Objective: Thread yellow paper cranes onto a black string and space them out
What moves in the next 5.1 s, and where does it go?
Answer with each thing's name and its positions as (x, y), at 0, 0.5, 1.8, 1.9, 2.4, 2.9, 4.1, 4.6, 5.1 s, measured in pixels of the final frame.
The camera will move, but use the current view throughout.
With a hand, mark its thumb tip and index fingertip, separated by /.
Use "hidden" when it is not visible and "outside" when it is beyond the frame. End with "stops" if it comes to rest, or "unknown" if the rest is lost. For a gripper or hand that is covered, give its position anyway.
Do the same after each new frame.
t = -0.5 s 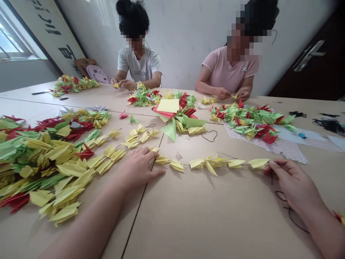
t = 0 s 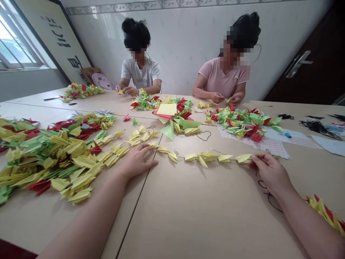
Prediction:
yellow paper cranes on a black string: (201, 158) (200, 157) (202, 159) (203, 159) (196, 157) (196, 154) (189, 154) (187, 152) (186, 153)
left hand: (157, 160)/(155, 149) (156, 149)/(154, 147) (164, 174)/(159, 151) (163, 175)/(159, 157) (185, 164)/(176, 149) (211, 169)/(196, 150) (213, 166)/(199, 151) (212, 161)/(191, 147) (227, 172)/(208, 156)
right hand: (250, 155)/(251, 157) (253, 155)/(253, 157) (249, 156)/(250, 158) (248, 156)/(249, 158) (246, 155)/(245, 157) (247, 154)/(244, 156) (243, 156)/(240, 159) stops

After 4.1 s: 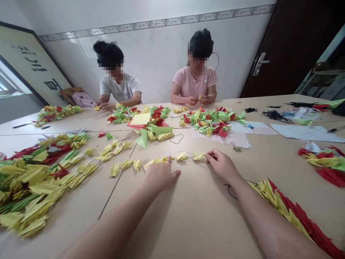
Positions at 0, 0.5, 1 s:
left hand: (180, 169)/(170, 156) (179, 165)/(164, 153) (192, 172)/(178, 159)

